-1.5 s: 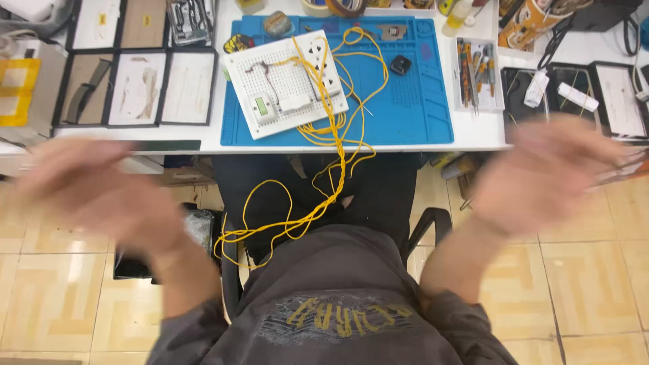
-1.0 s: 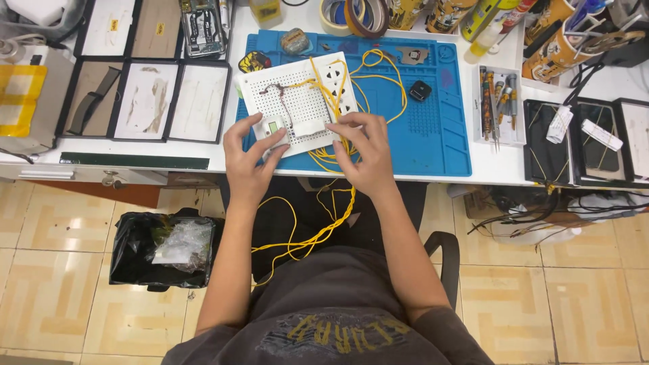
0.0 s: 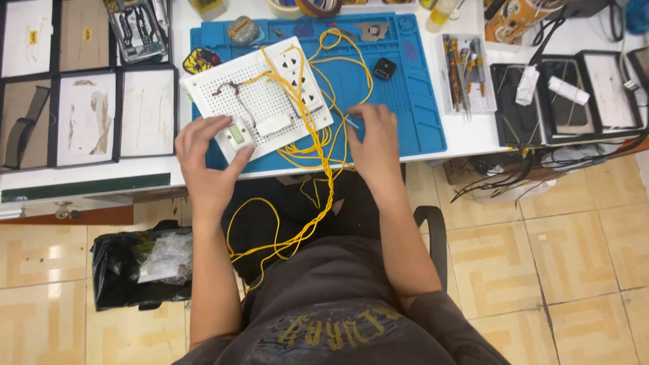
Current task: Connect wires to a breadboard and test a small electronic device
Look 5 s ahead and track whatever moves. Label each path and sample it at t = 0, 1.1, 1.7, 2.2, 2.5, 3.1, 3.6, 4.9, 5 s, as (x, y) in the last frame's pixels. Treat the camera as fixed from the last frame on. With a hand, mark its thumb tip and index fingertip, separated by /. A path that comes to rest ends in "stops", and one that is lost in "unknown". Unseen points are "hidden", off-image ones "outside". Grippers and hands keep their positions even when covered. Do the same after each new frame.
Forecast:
small black screwdriver: (352, 123) (365, 145) (277, 116) (276, 114) (273, 114) (278, 115) (276, 116) (269, 120) (266, 123)
left hand: (252, 145)/(228, 119) (212, 111)/(173, 79) (210, 118)/(168, 82) (211, 120)/(168, 82) (212, 118)/(166, 81) (211, 118)/(163, 81) (215, 120)/(169, 84) stops
right hand: (350, 128)/(350, 112) (365, 153)/(357, 151) (272, 124)/(271, 113) (272, 123)/(275, 111) (276, 119)/(274, 114) (281, 119)/(280, 114) (275, 125)/(276, 113) (272, 124)/(272, 103) (324, 112)/(342, 85)

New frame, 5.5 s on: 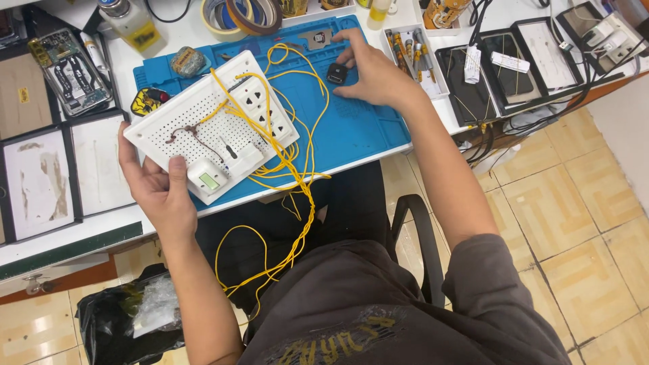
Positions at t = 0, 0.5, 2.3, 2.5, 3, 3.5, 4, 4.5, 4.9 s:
small black screwdriver: (229, 150) (229, 150) (229, 150) (229, 150) (235, 150) (239, 149) (243, 146) (239, 147) (240, 152)
small black square device: (337, 73) (342, 67) outside outside (387, 7) stops
left hand: (178, 155)/(123, 131) (178, 154)/(122, 130) (179, 150)/(123, 126) (178, 150)/(124, 125) (172, 152)/(117, 129) (178, 149)/(139, 132) (171, 159)/(166, 133) (179, 158)/(168, 136) (180, 156)/(170, 137)
right hand: (335, 96)/(334, 43) (341, 83)/(336, 35) outside outside (362, 68)/(360, 71) (237, 164)/(236, 154) (244, 154)/(239, 161) (257, 164)/(256, 167) (251, 160)/(250, 161)

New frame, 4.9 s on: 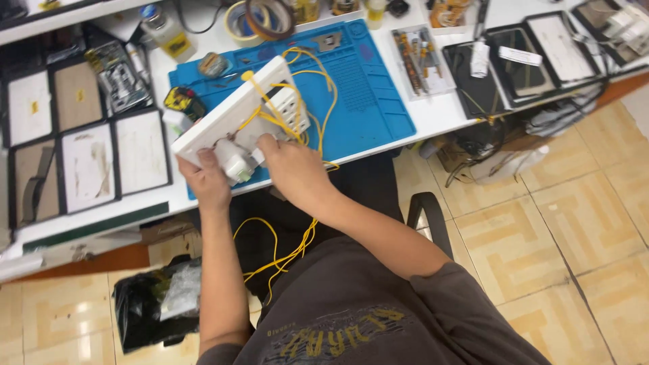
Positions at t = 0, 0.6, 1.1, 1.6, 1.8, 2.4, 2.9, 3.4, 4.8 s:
small black screwdriver: (256, 144) (255, 151) (255, 144) (254, 143) (253, 143) (255, 140) hidden hidden (269, 144)
left hand: (204, 143)/(197, 127) (221, 145)/(197, 133) stops
right hand: (265, 148)/(265, 150) (258, 152)/(252, 152) (254, 148)/(250, 147) (254, 147)/(250, 146) (255, 147)/(250, 146) (254, 144)/(249, 145) (261, 147)/(262, 151) stops

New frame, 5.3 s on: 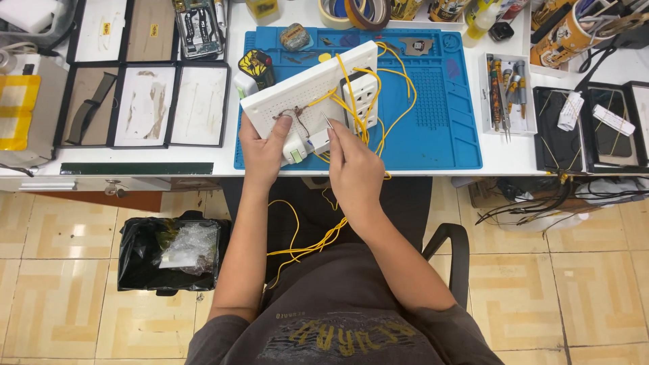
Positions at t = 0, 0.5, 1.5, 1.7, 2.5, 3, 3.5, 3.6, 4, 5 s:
right hand: (330, 135)/(330, 121) (330, 137)/(328, 122) (328, 132)/(330, 146) (326, 139)/(337, 129) (329, 139)/(330, 136) (330, 140)/(327, 134) (330, 126)/(329, 133) (323, 133)/(326, 139) (334, 131)/(330, 133) (333, 138)/(328, 127)

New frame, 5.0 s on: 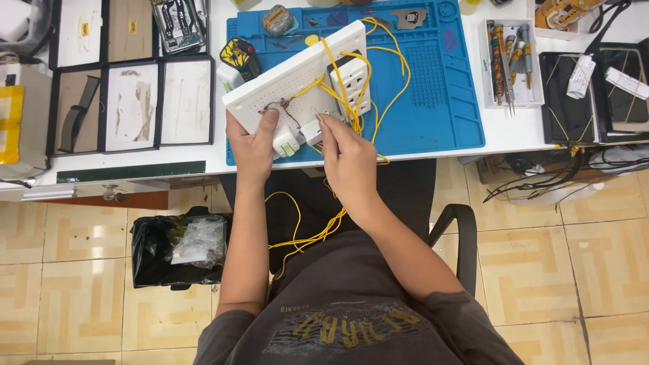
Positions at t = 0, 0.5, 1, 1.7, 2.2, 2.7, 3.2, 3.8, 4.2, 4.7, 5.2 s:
white perforated socket board with yellow wires: (298, 88) (299, 88) (302, 90) (298, 87) (298, 89) (299, 89) (301, 89) (321, 91) (295, 94) (298, 88) (305, 80)
small black screwdriver: (319, 117) (320, 115) (321, 113) (322, 116) (318, 117) (313, 116) (311, 111) (314, 106) (316, 104) (321, 104) hidden
left hand: (272, 111)/(254, 92) (271, 111)/(254, 94) (279, 117)/(258, 98) (274, 115)/(252, 95) (272, 112)/(254, 95) (272, 111)/(255, 93) (276, 116)/(259, 100) (288, 112)/(274, 96) (269, 117)/(262, 95) (272, 113)/(265, 92) (282, 103)/(265, 92)
right hand: (324, 125)/(318, 114) (324, 122)/(317, 112) (326, 115)/(319, 120) (327, 128)/(324, 120) (319, 125)/(316, 123) (316, 124)/(309, 122) (319, 123)/(317, 121) (309, 122)/(316, 132) (317, 102)/(329, 111) (323, 102)/(329, 113) (314, 107)/(316, 125)

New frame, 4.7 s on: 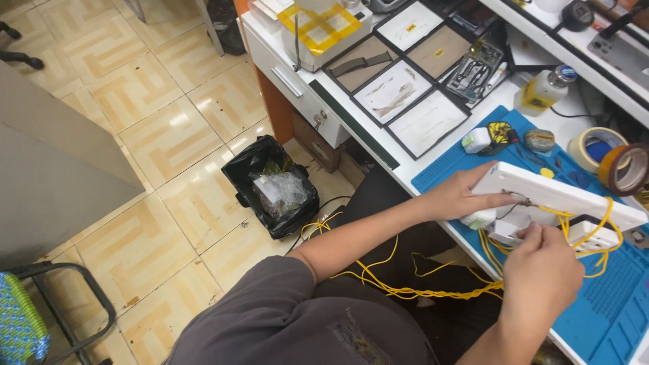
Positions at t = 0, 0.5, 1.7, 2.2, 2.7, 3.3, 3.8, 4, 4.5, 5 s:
white perforated socket board with yellow wires: (553, 208) (539, 201) (525, 195) (534, 199) (536, 198) (531, 200) (523, 197) (527, 196) (532, 201) (530, 202)
small black screwdriver: (530, 225) hidden (537, 222) (530, 235) (544, 236) (534, 227) (538, 234) (531, 241) (541, 237) (544, 236)
left hand: (510, 200)/(516, 182) (505, 196)/(498, 177) (491, 192)/(492, 169) (499, 193)/(499, 170) (498, 192)/(501, 170) (494, 193)/(496, 171) (488, 194)/(489, 169) (493, 194)/(494, 168) stops
right hand: (537, 227)/(526, 236) (541, 227)/(520, 236) (538, 232)/(520, 236) (538, 241)/(523, 235) (547, 245)/(536, 239) (533, 236)/(528, 230) (533, 239)/(531, 238) (527, 249)/(524, 248) (538, 244)/(536, 239) (541, 243)/(539, 236)

